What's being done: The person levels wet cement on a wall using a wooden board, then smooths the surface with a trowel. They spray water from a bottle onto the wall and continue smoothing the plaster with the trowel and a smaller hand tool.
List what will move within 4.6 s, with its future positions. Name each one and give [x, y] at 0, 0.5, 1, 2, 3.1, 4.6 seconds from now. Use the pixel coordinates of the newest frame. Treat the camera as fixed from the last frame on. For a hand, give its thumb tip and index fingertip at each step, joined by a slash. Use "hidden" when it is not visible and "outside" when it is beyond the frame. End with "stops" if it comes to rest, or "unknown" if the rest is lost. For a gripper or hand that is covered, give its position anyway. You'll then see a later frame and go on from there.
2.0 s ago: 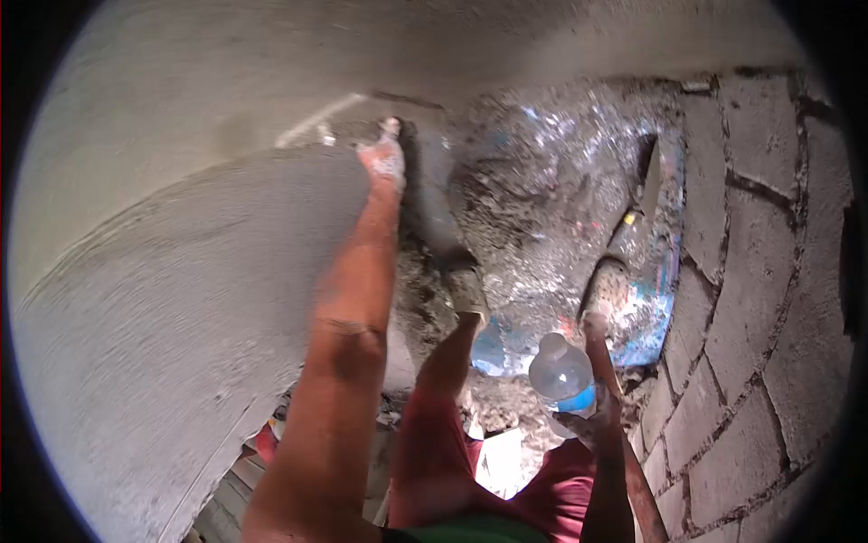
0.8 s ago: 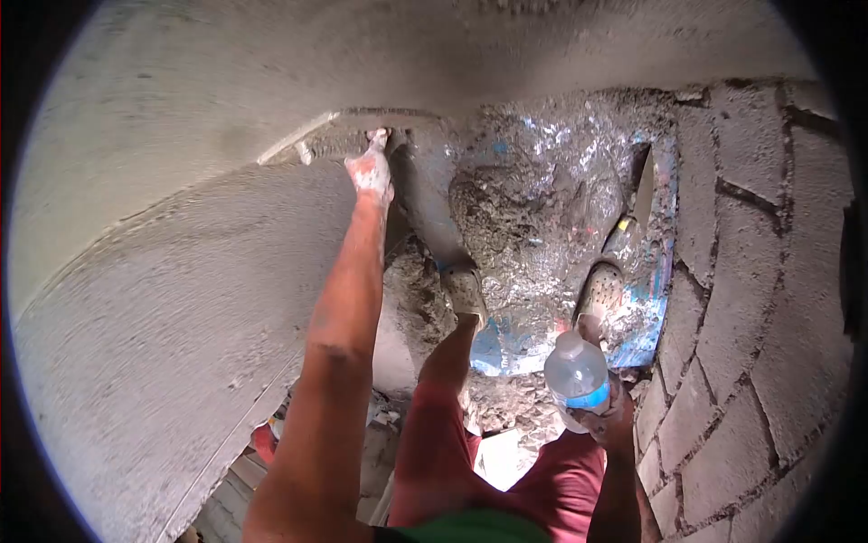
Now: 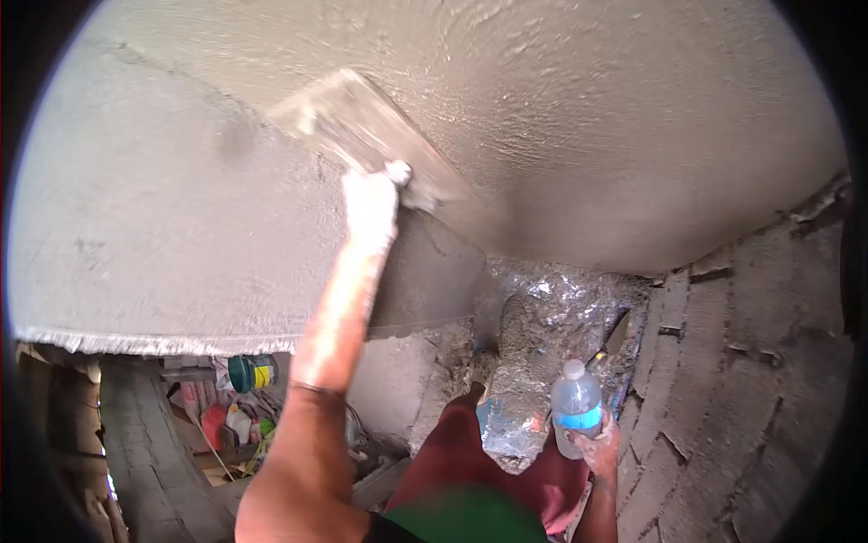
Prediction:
wooden plastering float: [369, 140] [410, 167] [487, 242] [357, 110] [521, 380] [506, 356]
plastic water bottle with blue label: [576, 410] [582, 386] [571, 389] [596, 428] [596, 460] [584, 347]
left hand: [403, 168]/[400, 163] [439, 190]/[440, 188] [505, 250]/[491, 248] [318, 54]/[331, 52] [533, 387]/[521, 383] [509, 360]/[507, 361]
right hand: [569, 433]/[590, 403] [576, 413]/[594, 384] [561, 403]/[574, 394] [572, 463]/[611, 418] [579, 489]/[602, 455] [593, 366]/[601, 367]

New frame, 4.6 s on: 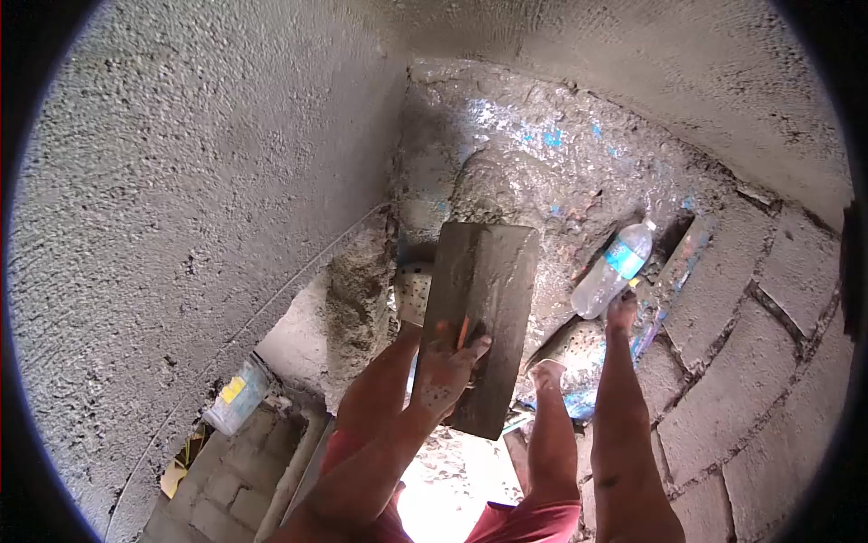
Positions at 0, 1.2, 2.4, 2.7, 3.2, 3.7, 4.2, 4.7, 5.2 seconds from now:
wooden plastering float: [477, 326] [476, 321] hidden hidden outside [405, 23] outside hidden hidden
metal trowel with yellow handle: [658, 261] [579, 125] [566, 214] stops
right hand: [612, 289]/[622, 290] [579, 141]/[592, 142] [636, 477]/[635, 463] [642, 467]/[638, 455] [606, 452]/[611, 440] [596, 445]/[598, 436] [623, 476]/[623, 466] [693, 531]/[699, 522] unknown

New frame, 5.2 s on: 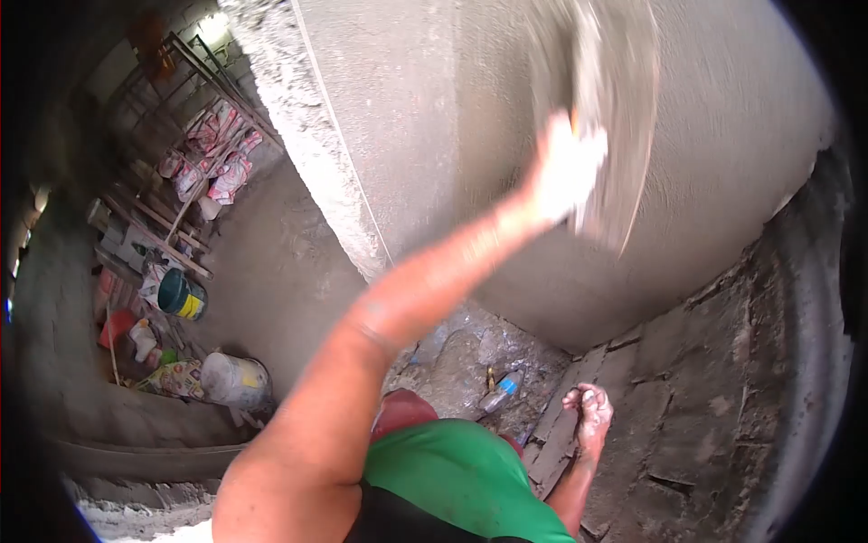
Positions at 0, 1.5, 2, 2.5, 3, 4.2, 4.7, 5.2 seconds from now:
wooden plastering float: [597, 122] [503, 98] [501, 44] [501, 101] outside [531, 204] [588, 260] [484, 340]
left hand: [602, 152]/[588, 140] [305, 177]/[284, 148] [298, 157]/[284, 132] [299, 161]/[282, 139] [297, 153]/[286, 134] [307, 176]/[277, 157] [302, 178]/[285, 163] [257, 208]/[249, 197]
right hand: [589, 393]/[579, 388] [487, 127]/[506, 128] [485, 60]/[507, 66] [494, 109]/[511, 115] outside [530, 213]/[529, 214] [600, 268]/[591, 265] [499, 344]/[495, 345]

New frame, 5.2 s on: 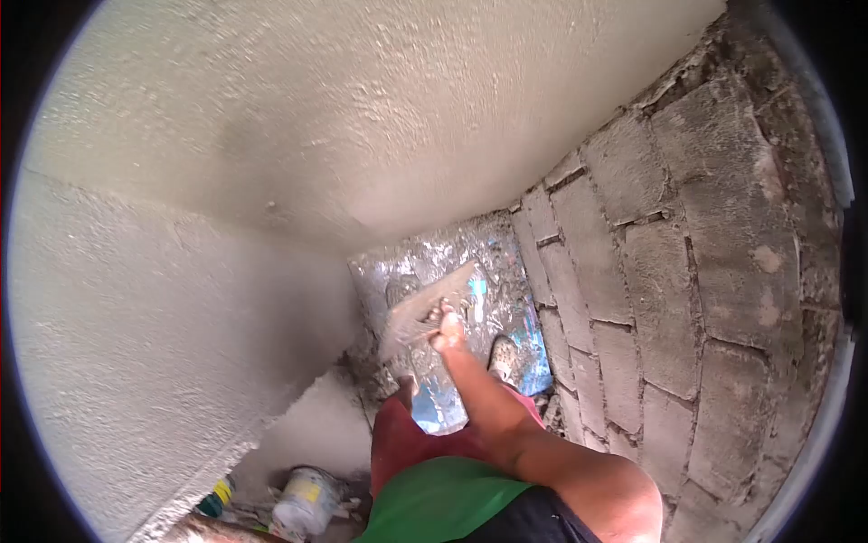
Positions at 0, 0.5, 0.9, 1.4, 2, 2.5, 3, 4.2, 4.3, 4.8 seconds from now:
wooden plastering float: [427, 310] [520, 356] [520, 367] [522, 348] [542, 353] [564, 350] [565, 359] [629, 331] [672, 268] outside
plastic water bottle with blue label: [477, 292] [477, 292] [475, 292] [476, 299] [522, 308] [714, 225] [676, 218] [802, 195] [734, 225] [435, 382]
left hand: [161, 502]/[149, 507] [467, 345]/[461, 337] [486, 312]/[468, 303] [481, 306]/[468, 304] [522, 311]/[516, 301] [763, 237]/[744, 226] [725, 231]/[707, 207] unknown
right hand: [445, 298]/[442, 304] [528, 352]/[524, 358] [529, 367]/[525, 372] [529, 348]/[524, 356] [545, 355]/[545, 365] [575, 348]/[575, 360] [574, 365]/[571, 368] [625, 353]/[628, 340] [669, 299]/[667, 283] outside/[714, 9]

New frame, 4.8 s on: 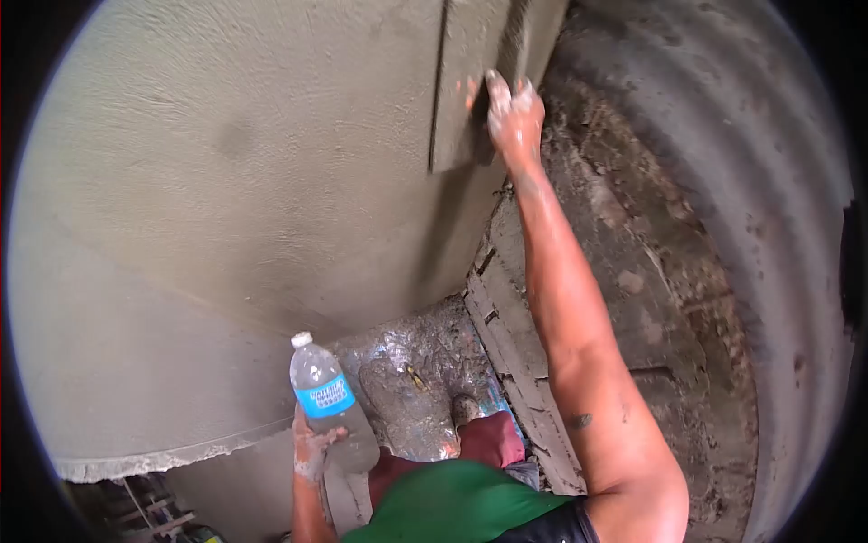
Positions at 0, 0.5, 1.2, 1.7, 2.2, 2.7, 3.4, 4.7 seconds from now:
wooden plastering float: [486, 75] [449, 261] [480, 148] [450, 278] [469, 351] [465, 404] [503, 378] [447, 283]
plastic water bottle with blue label: [332, 405] [348, 386] [351, 349] [374, 387] [420, 345] [475, 305] [448, 307] [400, 395]
left hand: [343, 433]/[318, 393] [362, 409]/[345, 381] [363, 373]/[355, 346] [385, 387]/[376, 371] [424, 365]/[416, 339] [481, 307]/[484, 303] [452, 314]/[441, 303] [404, 404]/[394, 392]
right hand: [492, 76]/[507, 84] [453, 263]/[459, 259] [477, 151]/[483, 165] [447, 277]/[453, 272] [453, 373]/[464, 371] [465, 408]/[463, 416] [497, 387]/[502, 392] [446, 285]/[450, 285]

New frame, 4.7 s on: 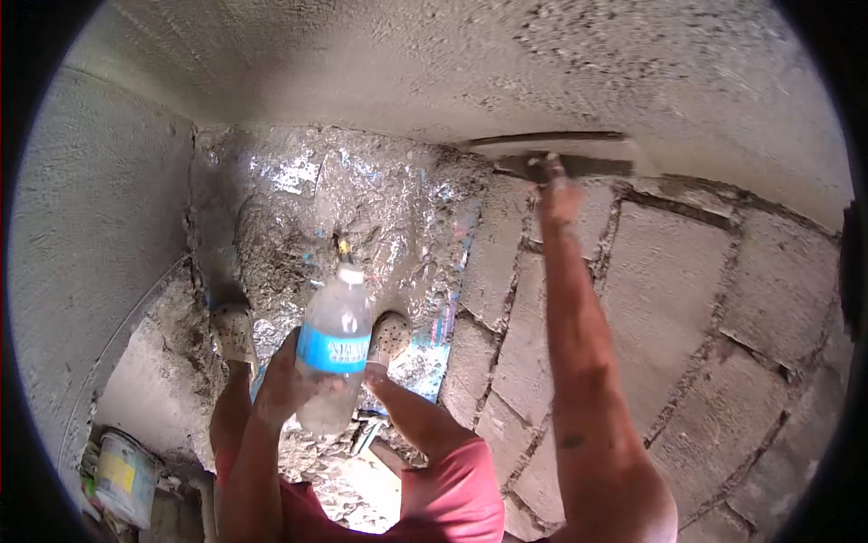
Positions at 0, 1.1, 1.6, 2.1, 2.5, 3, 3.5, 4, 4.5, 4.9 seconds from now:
wooden plastering float: [549, 153] [643, 163] [589, 159] [683, 170] hidden [677, 167] hidden hidden hidden [803, 211]
plastic water bottle with blue label: [334, 350] [331, 333] [305, 323] [328, 322] [326, 324] [319, 323] [331, 301] [335, 299] [332, 307] [304, 314]
left hand: [344, 386]/[319, 333] [341, 369]/[322, 315] [316, 366]/[293, 307] [340, 365]/[329, 307] [335, 361]/[325, 309] [325, 357]/[314, 302] [338, 346]/[328, 295] [342, 341]/[333, 290] [346, 342]/[336, 291] [319, 356]/[308, 304]
right hand: [555, 157]/[546, 158] [653, 161]/[645, 166] [594, 154]/[588, 170] [674, 165]/[658, 178] unknown

